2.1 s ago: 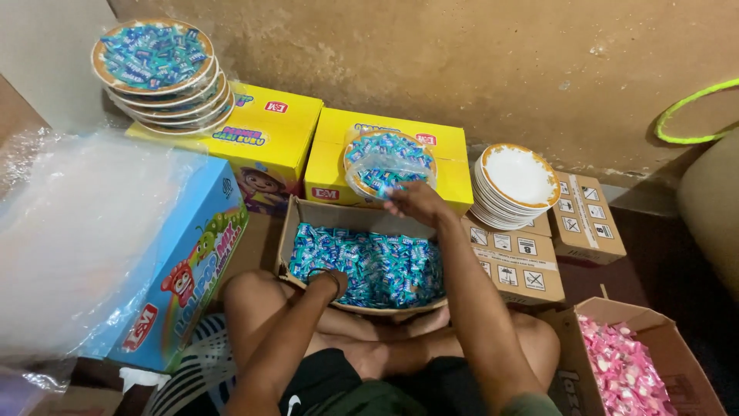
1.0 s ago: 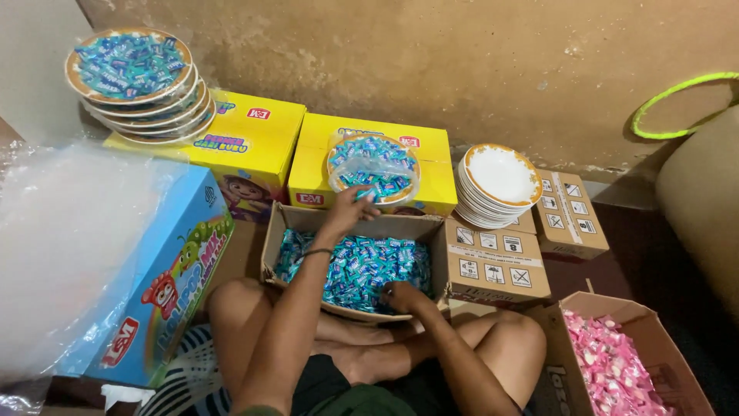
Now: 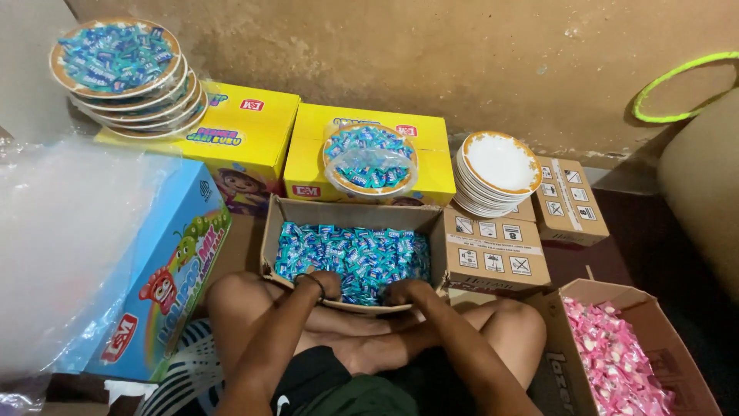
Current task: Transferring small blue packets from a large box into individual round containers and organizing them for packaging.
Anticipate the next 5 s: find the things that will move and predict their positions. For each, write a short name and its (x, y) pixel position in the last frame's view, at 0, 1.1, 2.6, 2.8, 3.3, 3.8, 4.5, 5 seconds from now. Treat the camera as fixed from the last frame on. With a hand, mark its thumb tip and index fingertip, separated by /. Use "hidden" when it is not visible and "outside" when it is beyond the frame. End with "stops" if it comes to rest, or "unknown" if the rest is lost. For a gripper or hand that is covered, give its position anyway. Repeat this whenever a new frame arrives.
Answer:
left hand: (336, 297)/(330, 299) (335, 277)/(342, 265) (334, 293)/(329, 286) (337, 303)/(328, 298) (343, 289)/(337, 285) (338, 294)/(338, 295) (346, 283)/(342, 287) (345, 294)/(345, 296)
right hand: (388, 302)/(390, 301) (391, 215)/(391, 207) (381, 308)/(375, 282) (381, 307)/(380, 299) (378, 306)/(379, 297) (376, 305)/(380, 301) (381, 302)/(383, 302) (374, 301)/(380, 301)

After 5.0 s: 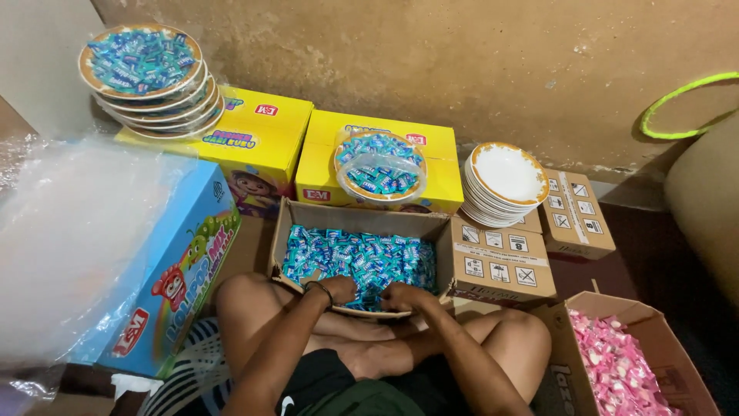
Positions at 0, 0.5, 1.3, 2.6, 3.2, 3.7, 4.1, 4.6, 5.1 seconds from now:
clear plastic bag: (380, 165) (380, 165) (380, 165) (384, 172) (387, 178) (388, 179) (387, 172) (388, 186) (387, 173)
left hand: (350, 298)/(349, 300) (352, 285)/(346, 291) (359, 271)/(358, 269) (341, 184)/(343, 170) (343, 186)/(346, 164) (345, 184)/(348, 157) (347, 170)/(348, 139) (351, 191)/(351, 156) (350, 175)/(354, 141)
right hand: (379, 306)/(384, 306) (387, 288)/(381, 291) (405, 238)/(401, 236) (418, 190)/(427, 195) (433, 192)/(440, 201) (435, 192)/(438, 187) (429, 184)/(437, 190) (431, 198)/(432, 194) (424, 185)/(429, 184)

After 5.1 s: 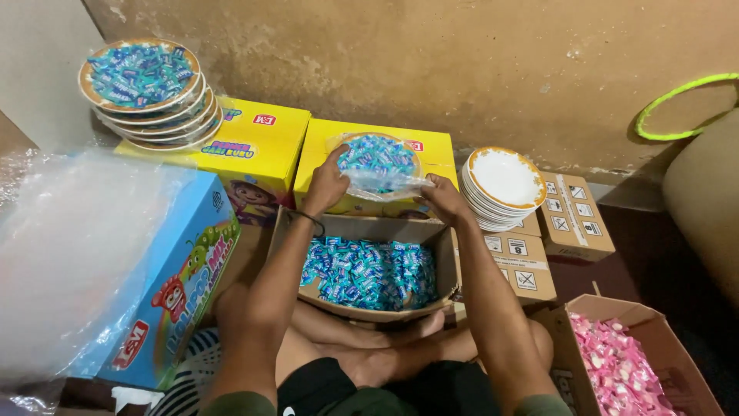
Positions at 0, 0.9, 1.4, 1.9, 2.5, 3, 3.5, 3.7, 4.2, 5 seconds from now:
clear plastic bag: (380, 178) (382, 182) (383, 179) (381, 181) (383, 185) (384, 185) (384, 190) (386, 192) (384, 193) (383, 204)
left hand: (344, 180)/(347, 147) (335, 200)/(339, 168) (339, 207)/(336, 164) (343, 214)/(345, 176) (331, 211)/(328, 175) (328, 200)/(336, 175) (342, 230)/(338, 196) (340, 235)/(334, 201) (331, 222)/(318, 191) (333, 248)/(335, 220)
right hand: (418, 188)/(423, 188) (430, 204)/(436, 203) (431, 205)/(434, 204) (438, 204)/(444, 202) (435, 213)/(443, 216) (437, 206)/(444, 221) (431, 229)/(433, 229) (425, 244)/(435, 229) (440, 223)/(428, 222) (426, 260)/(430, 247)

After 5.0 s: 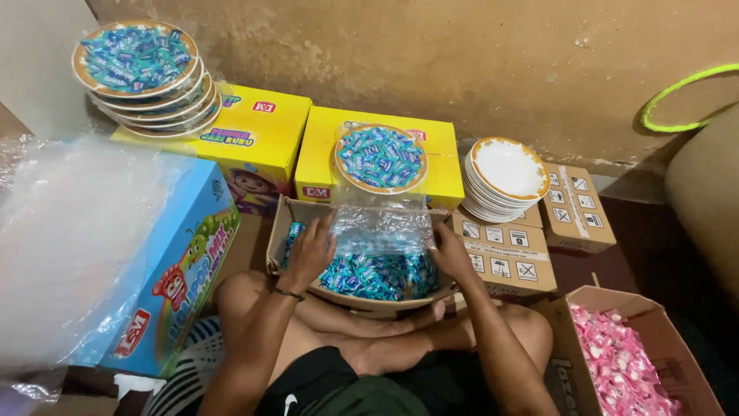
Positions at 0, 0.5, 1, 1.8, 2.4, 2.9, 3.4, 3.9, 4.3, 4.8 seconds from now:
orange-rimmed plate of blue candies: (381, 158) (381, 158) (382, 157) (380, 164) (352, 154) (278, 131) (139, 43) (140, 35) (146, 39) (139, 39)
clear plastic bag: (382, 192) (381, 192) (381, 171) (380, 167) (353, 155) (280, 132) (141, 44) (142, 36) (147, 40) (140, 40)
left hand: (332, 235)/(334, 208) (342, 205)/(308, 171) (352, 168)/(321, 172) (357, 190)/(323, 179) (314, 172)/(296, 156) (234, 145)/(210, 127) (88, 70)/(52, 39) (87, 52)/(68, 28) (89, 50)/(73, 25) (82, 51)/(72, 30)
right hand: (426, 248)/(429, 235) (427, 215)/(434, 221) (422, 168)/(409, 193) (403, 196)/(412, 185) (380, 193)/(376, 170) (329, 152)/(320, 148) (202, 70)/(199, 62) (174, 54)/(201, 25) (178, 53)/(210, 33) (177, 61)/(205, 42)

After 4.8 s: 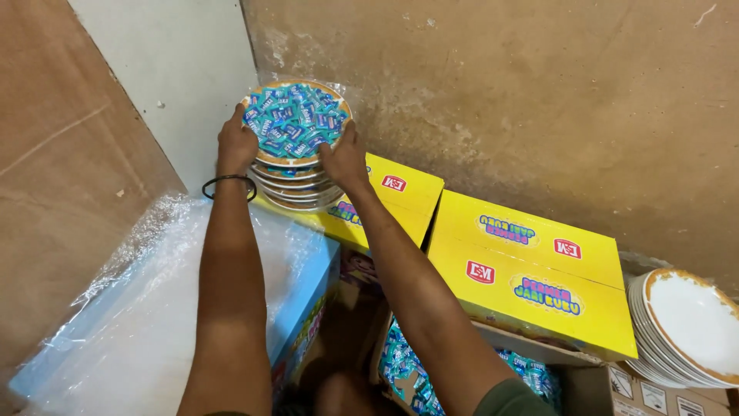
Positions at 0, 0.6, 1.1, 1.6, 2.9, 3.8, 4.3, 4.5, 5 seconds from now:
orange-rimmed plate of blue candies: (296, 121) (294, 120) (297, 119) (289, 139) stops
clear plastic bag: (296, 121) (294, 120) (297, 119) (289, 139) stops
clear plastic bag: hidden hidden hidden hidden (218, 302) (217, 326) (230, 347) (233, 341) (249, 313)
left hand: (244, 128)/(240, 107) (255, 114)/(228, 104) (258, 116)/(236, 104) (240, 141)/(202, 115) (132, 291)/(138, 284) (139, 300)/(123, 293) (217, 352)/(199, 337) (221, 354)/(211, 341) (162, 287)/(146, 293)
right hand: (323, 145)/(351, 125) (297, 163)/(328, 121) (298, 168)/(324, 133) (315, 188)/(335, 145) (296, 300)/(291, 298) (267, 321)/(263, 316) (263, 307)/(264, 307) (267, 289)/(264, 293) (309, 298)/(309, 291)

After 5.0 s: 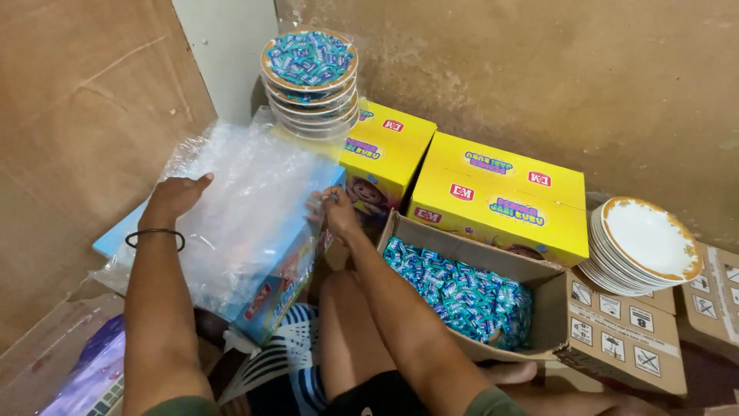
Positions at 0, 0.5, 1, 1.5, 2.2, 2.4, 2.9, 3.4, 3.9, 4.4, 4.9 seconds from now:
clear plastic bag: (277, 202) (351, 192) (531, 90) (512, 179) (514, 189) (502, 190) (504, 193) stops
left hand: (213, 174)/(199, 187) (303, 163)/(288, 152) (467, 117)/(468, 107) (452, 198)/(457, 188) (476, 207)/(473, 194) (480, 238)/(477, 205) (458, 219)/(471, 204) (462, 209)/(469, 199) (468, 199)/(467, 182) (462, 186)/(460, 172) (472, 222)/(483, 197)
right hand: (325, 195)/(324, 191) (390, 187)/(389, 179) (580, 155)/(573, 149) (554, 232)/(549, 219) (578, 223)/(563, 215) (544, 247)/(549, 244) (538, 246)/(545, 249) (543, 260)/(544, 252) (555, 251)/(550, 245) (551, 238)/(548, 241) (553, 235)/(568, 236)

